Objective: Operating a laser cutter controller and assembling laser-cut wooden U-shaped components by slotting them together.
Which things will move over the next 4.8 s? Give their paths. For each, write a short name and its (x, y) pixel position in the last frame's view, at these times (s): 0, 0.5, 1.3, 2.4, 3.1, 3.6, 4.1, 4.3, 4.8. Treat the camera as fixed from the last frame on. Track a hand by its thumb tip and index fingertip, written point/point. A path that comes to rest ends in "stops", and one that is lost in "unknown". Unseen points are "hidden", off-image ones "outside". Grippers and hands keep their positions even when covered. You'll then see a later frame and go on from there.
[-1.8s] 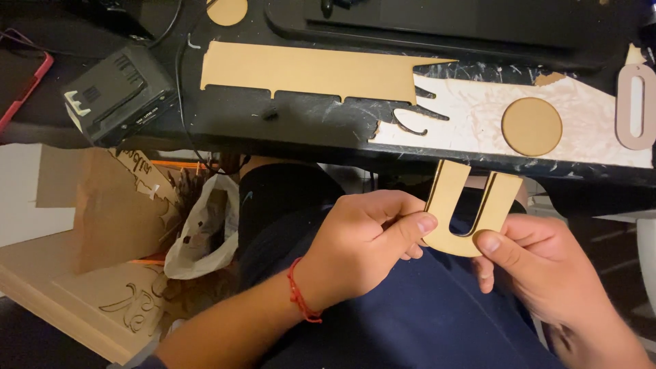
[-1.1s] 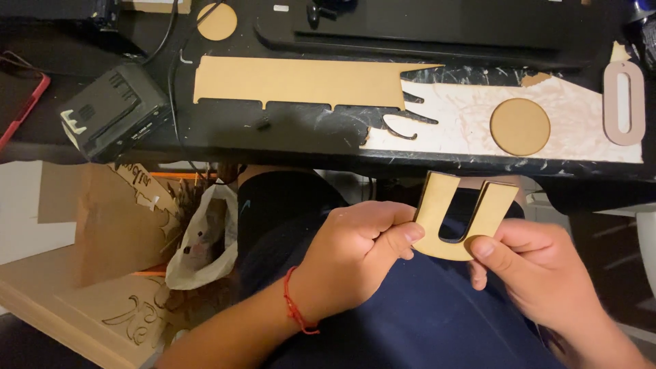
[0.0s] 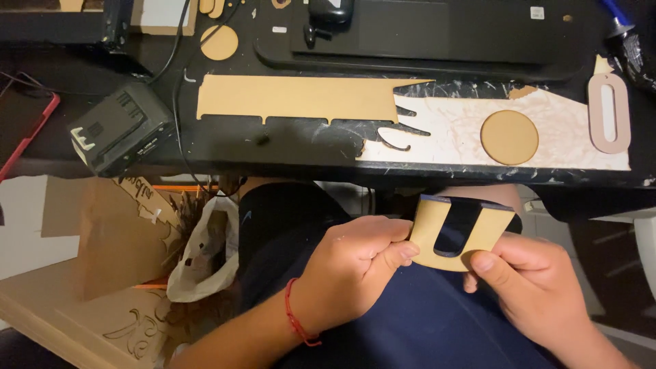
stacked wooden U-shaped cutouts: (456, 235) (458, 239) (454, 237) (444, 224) (447, 221) (449, 225) (445, 225) (449, 227) (457, 237)
left hand: (414, 243)/(396, 264) (417, 250)/(415, 259) (414, 249)/(390, 270) (412, 226)/(410, 244) (418, 249)/(438, 240) (417, 253)/(439, 243) (411, 254)/(430, 244) (413, 256)/(432, 248) (412, 260)/(423, 268)
right hand: (475, 253)/(470, 289) (479, 257)/(470, 291) (468, 256)/(470, 290) (471, 237)/(473, 281) (462, 251)/(462, 274) (460, 258)/(465, 279) (461, 243)/(443, 252) (457, 250)/(458, 268) (481, 245)/(467, 273)

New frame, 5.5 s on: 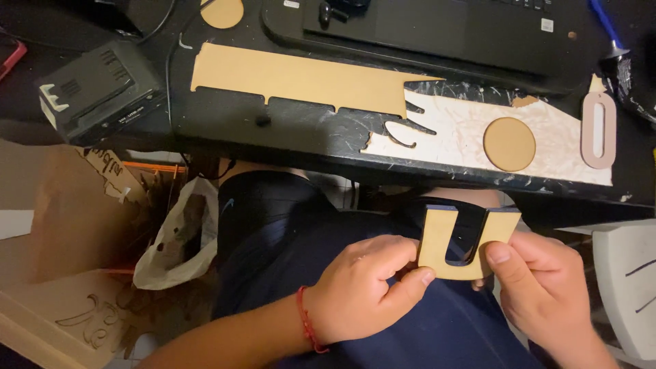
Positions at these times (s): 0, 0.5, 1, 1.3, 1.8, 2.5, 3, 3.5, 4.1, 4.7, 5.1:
stacked wooden U-shaped cutouts: (465, 244) (467, 246) (465, 280) (462, 266) (456, 270) (451, 279) (456, 277) (456, 283) (454, 295) (467, 282) (472, 290)
left hand: (426, 271)/(407, 277) (428, 272)/(409, 279) (439, 291)/(460, 269) (457, 308)/(467, 277) (455, 307)/(462, 284) (452, 319)/(463, 298) (450, 314)/(456, 294) (473, 354)/(465, 219) (471, 340)/(481, 238) (449, 330)/(458, 225) (481, 349)/(471, 228)
right hand: (493, 244)/(482, 285) (495, 254)/(478, 280) (485, 277)/(463, 284) (479, 276)/(493, 229) (466, 270)/(488, 238) (456, 284)/(477, 256) (465, 294)/(490, 267) (473, 343)/(472, 328) (453, 358)/(460, 346) (445, 333)/(530, 214) (457, 323)/(555, 250)

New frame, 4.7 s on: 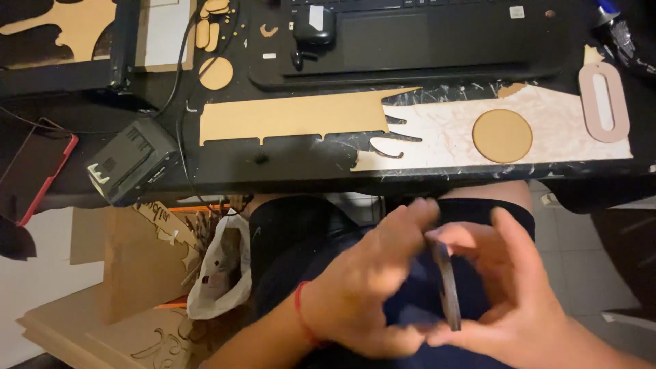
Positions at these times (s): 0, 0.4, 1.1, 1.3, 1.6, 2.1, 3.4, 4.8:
stacked wooden U-shaped cutouts: (447, 285) (448, 293) (430, 265) (425, 262) (428, 261) (430, 261) (432, 275) (429, 291)
left hand: (431, 334)/(429, 231) (467, 350)/(429, 234) (427, 302)/(419, 224) (421, 300)/(408, 237) (420, 300)/(407, 249) (424, 299)/(408, 253) (430, 337)/(401, 205) (446, 332)/(429, 261)
right hand: (440, 337)/(498, 211) (450, 327)/(512, 246) (438, 319)/(449, 243) (427, 306)/(425, 261) (430, 302)/(424, 261) (435, 304)/(426, 265) (444, 318)/(434, 279) (464, 347)/(459, 276)

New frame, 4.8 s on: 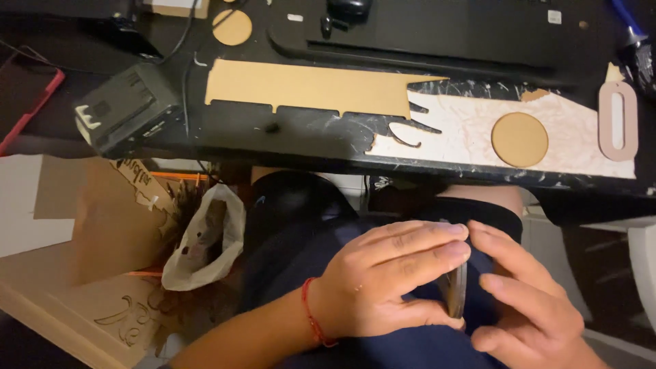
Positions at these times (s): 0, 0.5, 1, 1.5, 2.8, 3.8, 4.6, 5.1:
stacked wooden U-shaped cutouts: (455, 283) (442, 251) (437, 245) (434, 244) (476, 270) (468, 256) (470, 245) (461, 245)
left hand: (467, 325)/(460, 252) (449, 285)/(468, 302) (444, 256)/(442, 196) (447, 260)/(438, 193) (458, 270)/(461, 267) (440, 289)/(455, 294) (430, 263)/(457, 264) (439, 280)/(465, 248)
right hand: (475, 341)/(481, 271) (457, 295)/(444, 269) (447, 289)/(428, 268) (444, 288)/(427, 270) (493, 289)/(498, 278) (510, 305)/(529, 243) (483, 292)/(471, 267) (475, 286)/(467, 261)

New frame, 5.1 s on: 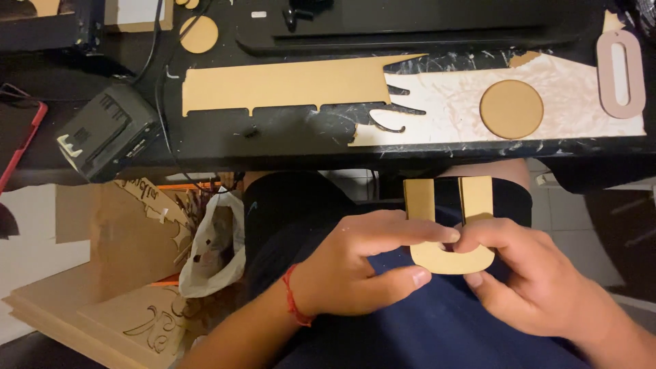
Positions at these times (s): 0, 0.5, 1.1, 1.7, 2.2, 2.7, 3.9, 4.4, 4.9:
stacked wooden U-shaped cutouts: (450, 230) (459, 232) (463, 232) (458, 249) (455, 246) (430, 214) (473, 246) (465, 233) (466, 227)
left hand: (425, 270)/(448, 235) (436, 277)/(455, 246) (434, 272)/(456, 247) (412, 234)/(438, 202) (414, 236)/(435, 212) (429, 246)/(433, 207) unknown
right hand: (471, 270)/(461, 245) (479, 284)/(471, 257) (482, 286)/(475, 259) (500, 288)/(491, 268) (489, 280)/(488, 263) (437, 258)/(438, 231) (496, 279)/(473, 258) (482, 276)/(457, 257) (508, 263)/(453, 249)

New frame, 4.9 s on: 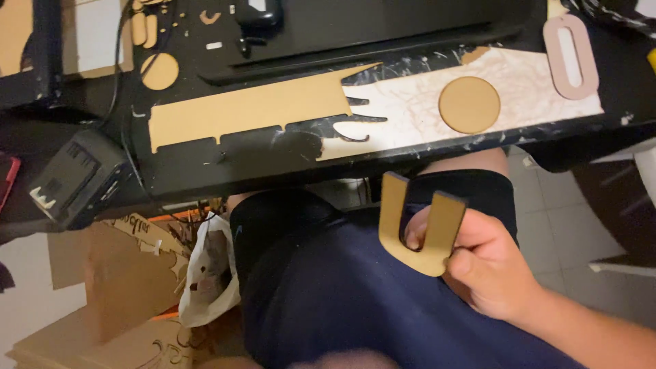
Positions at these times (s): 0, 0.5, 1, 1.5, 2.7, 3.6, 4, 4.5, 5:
stacked wooden U-shaped cutouts: (421, 228) (424, 240) (412, 241) (408, 239) (401, 239) (385, 212) (390, 220) (393, 250) (397, 226)
left hand: outside (425, 276)/(404, 193) (408, 293)/(394, 198) (407, 287)/(390, 195) (417, 284)/(397, 205) (367, 255)/(355, 164) (374, 266)/(360, 171) (390, 310)/(356, 215) (389, 266)/(360, 197)
right hand: (458, 260)/(417, 250) (474, 236)/(428, 251) (455, 230)/(415, 240) (451, 231)/(410, 234) (415, 241)/(396, 235) (400, 260)/(414, 171) (405, 270)/(428, 183) (424, 287)/(448, 195) (422, 227)/(406, 212)

